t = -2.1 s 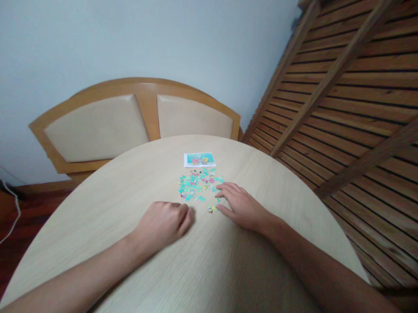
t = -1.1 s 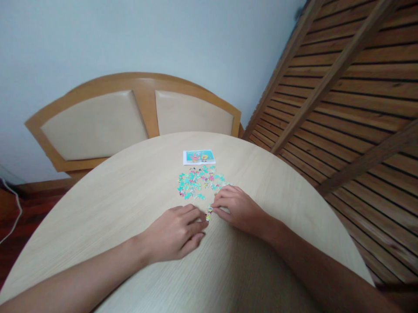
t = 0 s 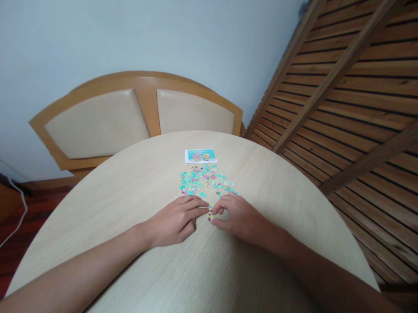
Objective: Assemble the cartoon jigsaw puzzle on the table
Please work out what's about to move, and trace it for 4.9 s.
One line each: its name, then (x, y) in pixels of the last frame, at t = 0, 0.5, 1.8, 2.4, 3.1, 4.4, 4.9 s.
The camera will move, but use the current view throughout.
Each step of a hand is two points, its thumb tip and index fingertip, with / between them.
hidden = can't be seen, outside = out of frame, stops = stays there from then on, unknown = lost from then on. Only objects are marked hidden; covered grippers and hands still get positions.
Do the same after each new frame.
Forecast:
turquoise puzzle piece with dark marks: hidden hidden (225, 200) (219, 219) (216, 227) (205, 221) (206, 216)
left hand: (192, 221)/(214, 215) (193, 221)/(215, 213) (194, 223)/(215, 215) (194, 222)/(215, 212) (195, 222)/(214, 212) (205, 224)/(208, 215) (205, 219)/(207, 212)
right hand: (213, 220)/(213, 215) (214, 217)/(214, 213) (228, 201)/(221, 198) (220, 225)/(226, 224) (223, 228)/(218, 221) (214, 214)/(208, 204) (212, 217)/(208, 212)

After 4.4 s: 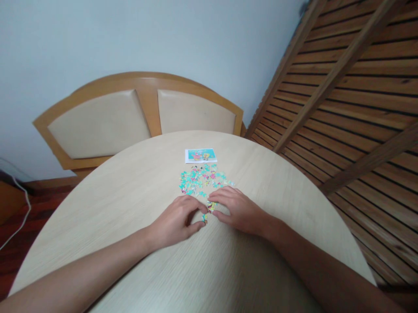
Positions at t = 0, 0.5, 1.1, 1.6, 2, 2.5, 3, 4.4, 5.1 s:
left hand: (205, 222)/(207, 214) (204, 217)/(206, 210) (207, 218)/(207, 220) (206, 224)/(207, 221) (191, 194)/(194, 189) (174, 190)/(175, 189) (180, 215)/(187, 216) (203, 212)/(206, 210) (205, 207)/(208, 210)
right hand: (213, 212)/(207, 202) (212, 215)/(208, 210) (212, 216)/(208, 213) (212, 219)/(209, 214) (212, 220)/(207, 215) (212, 220)/(208, 215) (212, 220)/(209, 215) (213, 219)/(209, 216) (212, 222)/(205, 218)

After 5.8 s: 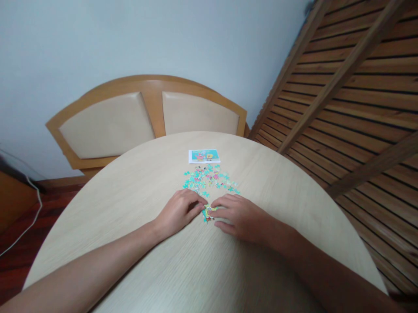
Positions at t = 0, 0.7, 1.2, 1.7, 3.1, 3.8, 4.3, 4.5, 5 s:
left hand: (205, 206)/(207, 207) (200, 210)/(205, 208) (205, 227)/(214, 220) (204, 227)/(213, 227) (202, 225)/(215, 222) (195, 198)/(196, 184) (197, 201)/(200, 187) (195, 200)/(196, 185) (195, 199)/(190, 182)
right hand: (217, 224)/(209, 217) (215, 222)/(207, 218) (229, 200)/(228, 203) (237, 185)/(235, 187) (228, 205)/(233, 206) (229, 198)/(228, 194) (214, 210)/(210, 190) (217, 206)/(212, 188) (218, 201)/(217, 182)

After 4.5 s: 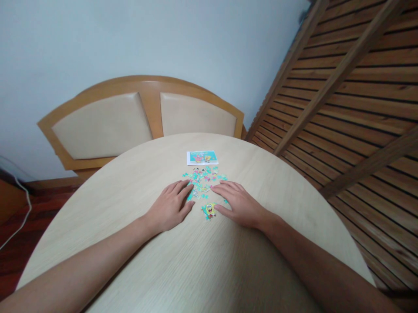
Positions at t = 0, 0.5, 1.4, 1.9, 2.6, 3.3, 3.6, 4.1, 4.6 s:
left hand: (194, 201)/(194, 187) (193, 200)/(188, 184) (194, 199)/(189, 182) (177, 190)/(175, 178) (194, 204)/(201, 188) (198, 210)/(204, 192) (198, 211)/(205, 194) (197, 205)/(200, 191) (191, 200)/(194, 186)
right hand: (215, 207)/(211, 190) (216, 203)/(216, 184) (217, 206)/(214, 186) (233, 193)/(229, 178) (234, 189)/(231, 181) (211, 209)/(206, 192) (208, 203)/(206, 183) (220, 201)/(217, 185) (240, 187)/(235, 184)

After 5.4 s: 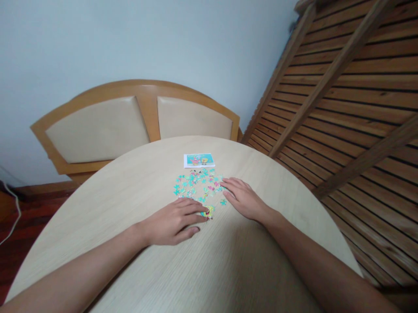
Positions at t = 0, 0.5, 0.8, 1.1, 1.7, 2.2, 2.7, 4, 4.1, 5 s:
turquoise puzzle piece: (223, 203) (223, 203) (222, 204) (223, 212) (221, 215) (217, 214) (216, 214) (222, 214) stops
puzzle piece with black tip: hidden hidden hidden hidden hidden hidden hidden hidden (178, 170) (211, 243)
left hand: (198, 230)/(211, 221) (196, 228)/(211, 222) (197, 228)/(211, 221) (196, 229)/(211, 220) (196, 229)/(211, 221) (196, 228)/(212, 220) (196, 228)/(211, 220) (184, 179)/(187, 167) (175, 179)/(176, 168) (209, 248)/(212, 248)
right hand: (224, 192)/(219, 185) (225, 199)/(226, 198) (224, 206)/(222, 203) (225, 213)/(224, 209) (224, 217)/(222, 213) (218, 217)/(219, 213) (217, 218)/(219, 214) (223, 220)/(224, 213) stops

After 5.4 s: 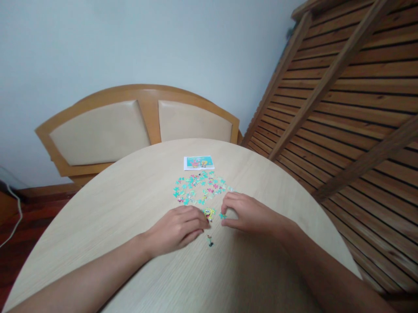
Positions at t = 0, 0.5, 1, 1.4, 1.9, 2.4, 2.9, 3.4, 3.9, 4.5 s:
puzzle piece with black tip: (210, 241) (210, 240) (214, 235) (214, 225) (212, 226) (211, 224) (211, 224) hidden hidden hidden
left hand: (203, 231)/(212, 232) (197, 223)/(208, 218) (197, 225)/(208, 218) (197, 225)/(209, 219) (197, 225)/(209, 219) (198, 225)/(209, 220) (199, 230)/(208, 218) (199, 231)/(202, 213) (196, 228)/(197, 207) (198, 230)/(197, 207)
right hand: (223, 224)/(223, 217) (212, 250)/(209, 237) (217, 243)/(215, 231) (215, 232)/(215, 222) (213, 233)/(212, 223) (213, 233)/(216, 230) (213, 231)/(216, 230) stops

